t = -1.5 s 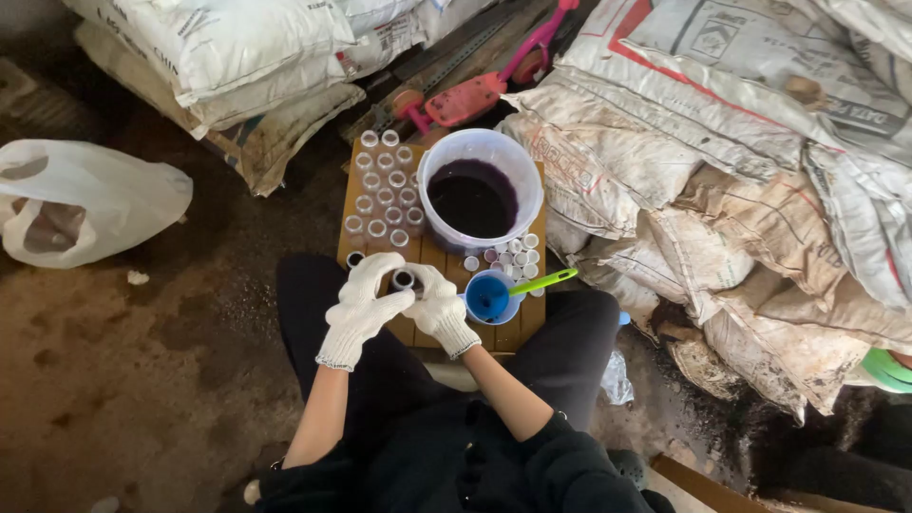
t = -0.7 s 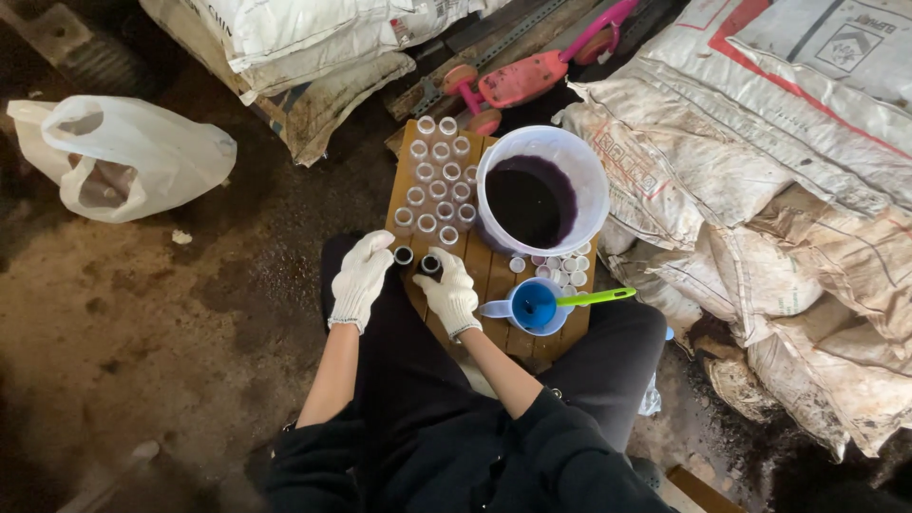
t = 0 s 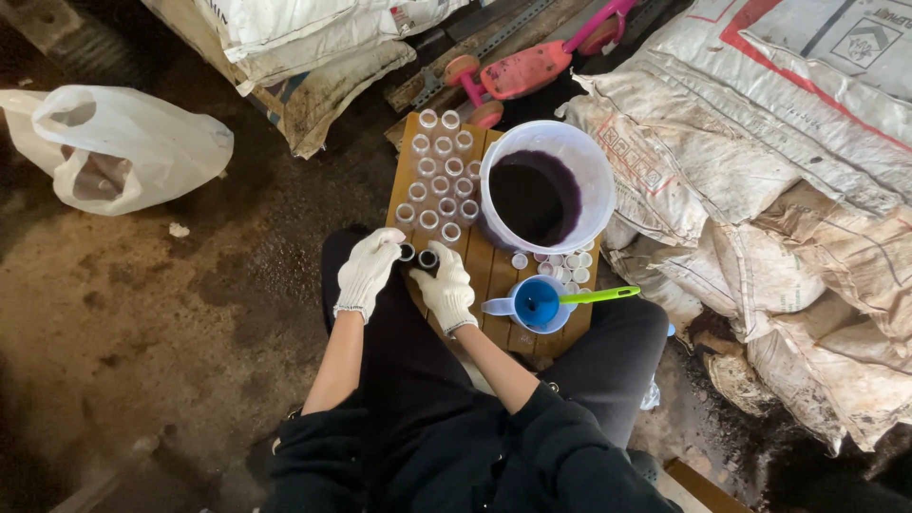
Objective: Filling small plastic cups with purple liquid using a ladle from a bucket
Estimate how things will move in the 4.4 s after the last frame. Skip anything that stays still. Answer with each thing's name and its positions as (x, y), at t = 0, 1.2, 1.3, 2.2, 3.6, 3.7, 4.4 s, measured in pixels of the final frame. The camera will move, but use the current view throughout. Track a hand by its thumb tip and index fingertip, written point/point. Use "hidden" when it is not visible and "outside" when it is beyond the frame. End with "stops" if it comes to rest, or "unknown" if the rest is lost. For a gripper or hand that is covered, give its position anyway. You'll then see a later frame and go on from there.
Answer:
small clear plastic bottle: (450, 232) (447, 225) (447, 227) (474, 264) stops
left hand: (399, 248)/(402, 237) (418, 259)/(425, 259) (417, 259)/(431, 259) (432, 268)/(438, 266) (516, 319)/(516, 302) (515, 316)/(517, 298) (486, 296)/(498, 282)
right hand: (412, 272)/(430, 245) (442, 242)/(444, 230) (445, 242)/(448, 237) (469, 272)/(477, 267) (539, 328)/(534, 314) stops

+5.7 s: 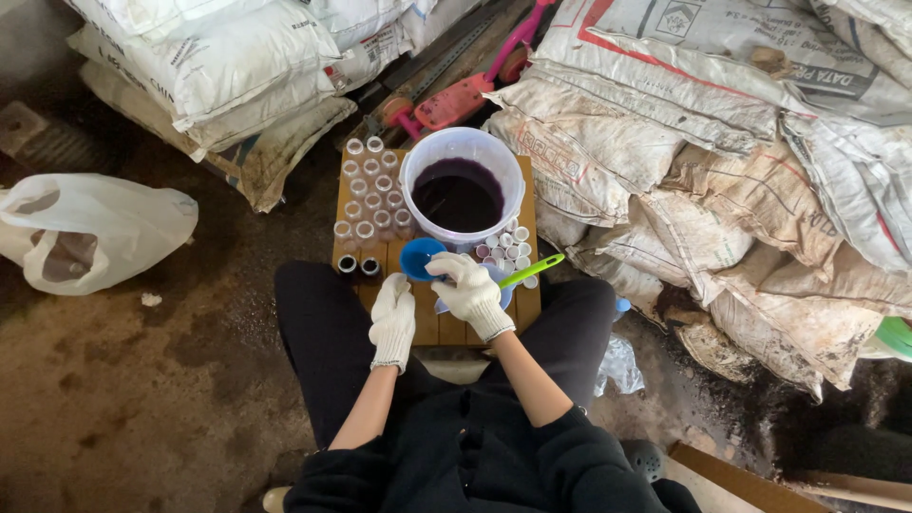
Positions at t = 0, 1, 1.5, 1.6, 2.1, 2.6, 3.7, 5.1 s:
translucent measuring cup with handle: (476, 289) (476, 289) (482, 295) (482, 292) (474, 301) (482, 307) (466, 290) (466, 293)
green plastic ladle: (526, 272) (526, 272) (526, 272) (526, 272) (496, 275) (495, 289) (520, 309) (508, 300)
left hand: (404, 295)/(403, 277) (413, 300)/(412, 287) (463, 318)/(451, 311) (462, 317)/(451, 307) (434, 316)/(442, 307) (453, 319)/(451, 314) (435, 301)/(435, 294) (435, 293)/(434, 296)
right hand: (434, 285)/(428, 270) (478, 261)/(474, 257) (520, 264)/(533, 259) (509, 268)/(511, 261) (494, 269)/(506, 251) (475, 263)/(484, 249) (526, 283)/(528, 289) (518, 269)/(521, 269)

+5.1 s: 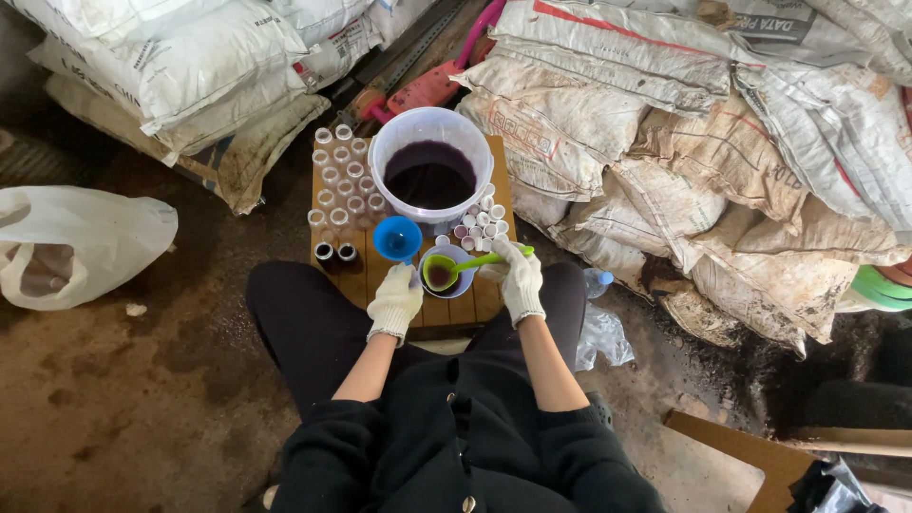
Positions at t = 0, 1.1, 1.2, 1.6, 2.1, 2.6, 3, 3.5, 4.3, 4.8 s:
green plastic ladle: (475, 262) (453, 225) (452, 221) (454, 212) (443, 248) (439, 250) (480, 244) (460, 266) (483, 258) (454, 265)
right hand: (493, 242)/(497, 243) (495, 224)/(495, 228) (500, 226)/(500, 233) (511, 236)/(507, 230) (474, 252)/(476, 254) (476, 258)/(478, 261) (522, 237)/(514, 239) (461, 274)/(459, 268) (530, 241)/(509, 254) (465, 269)/(460, 273)

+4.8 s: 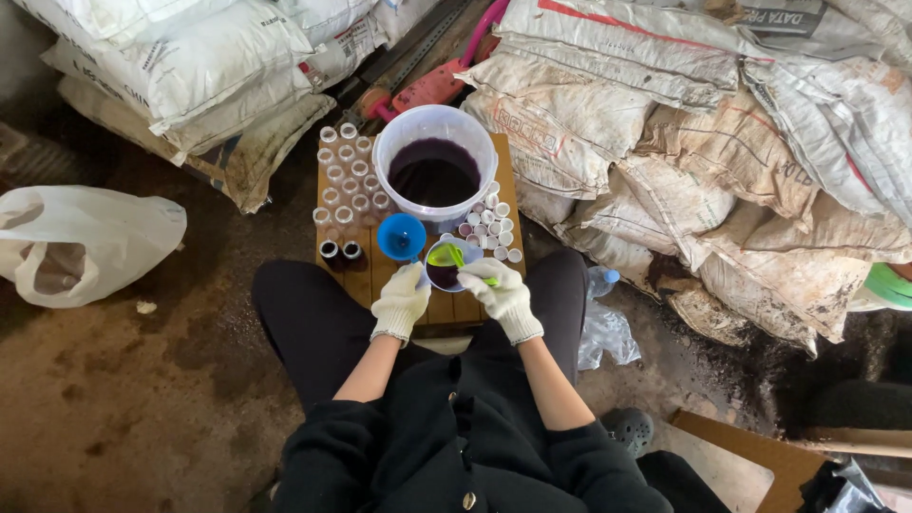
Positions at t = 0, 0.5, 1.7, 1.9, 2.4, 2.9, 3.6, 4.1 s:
green plastic ladle: (460, 264) (480, 269) (457, 230) (465, 224) (499, 261) (462, 270) (488, 257) (473, 263)
left hand: (424, 283)/(422, 284) (429, 284)/(427, 281) (439, 298)/(429, 292) (441, 300)/(431, 294) (456, 289)/(434, 294) (443, 291)/(430, 295) stops
right hand: (471, 268)/(466, 272) (516, 244)/(498, 254) (508, 243)/(492, 237) (520, 250)/(510, 249) (527, 263)/(521, 259) (463, 267)/(466, 266) (535, 251)/(523, 259) (489, 275)/(490, 267)

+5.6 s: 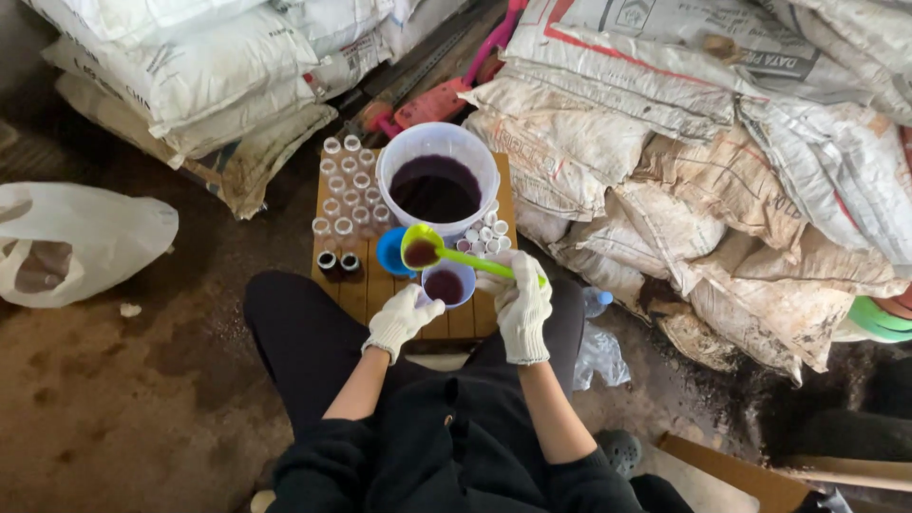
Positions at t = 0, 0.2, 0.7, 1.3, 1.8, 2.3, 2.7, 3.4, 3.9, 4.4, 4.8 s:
green plastic ladle: (465, 259) (461, 246) (463, 221) (440, 261) (438, 262) (471, 251) (474, 280) (479, 288) (479, 272) (451, 246) (449, 229)
left hand: (446, 305)/(424, 307) (447, 304)/(424, 307) (448, 306)/(426, 306) (449, 307)/(427, 307) (446, 306)/(427, 305) (443, 306)/(425, 309) (444, 313)/(425, 314) (447, 311)/(425, 310) (441, 306)/(423, 306) (440, 302)/(423, 308) (432, 291)/(422, 303)
right hand: (521, 253)/(503, 256) (512, 247)/(497, 248) (520, 242)/(508, 234) (474, 272)/(472, 280) (489, 276)/(475, 271) (523, 281)/(524, 276) (493, 295)/(489, 288) (519, 285)/(517, 290) (537, 258)/(521, 265) (502, 254)/(492, 255) (512, 255)/(505, 262)

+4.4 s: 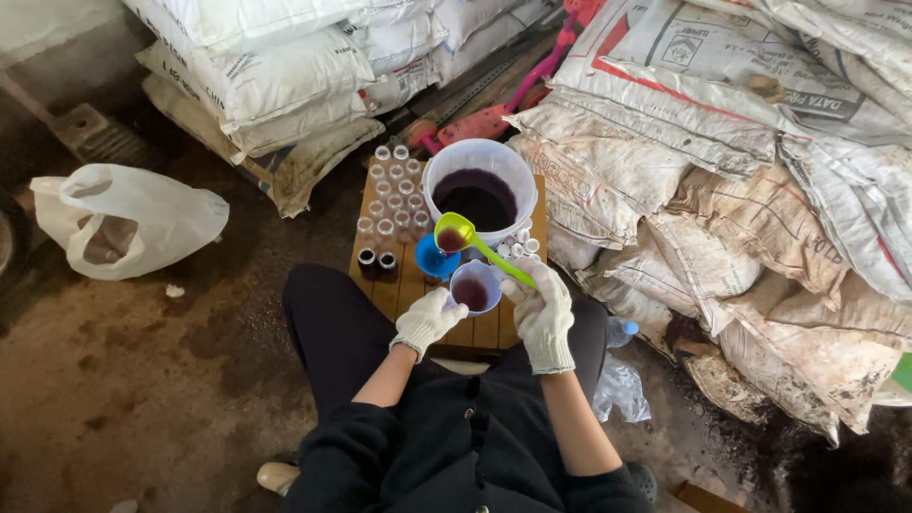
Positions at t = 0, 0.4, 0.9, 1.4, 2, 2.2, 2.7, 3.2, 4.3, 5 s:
green plastic ladle: (486, 251) (486, 235) (512, 283) (489, 298) (506, 292) (514, 283) (494, 251) (515, 242) (507, 296) (489, 250)
right hand: (535, 264)/(525, 264) (544, 265)/(537, 271) (546, 285)/(549, 293) (490, 310)/(494, 303) (538, 284)/(541, 290) (558, 269)/(555, 274) (534, 261)/(526, 260) (570, 266)/(568, 278) (563, 284)/(540, 286) (550, 254)/(528, 257)

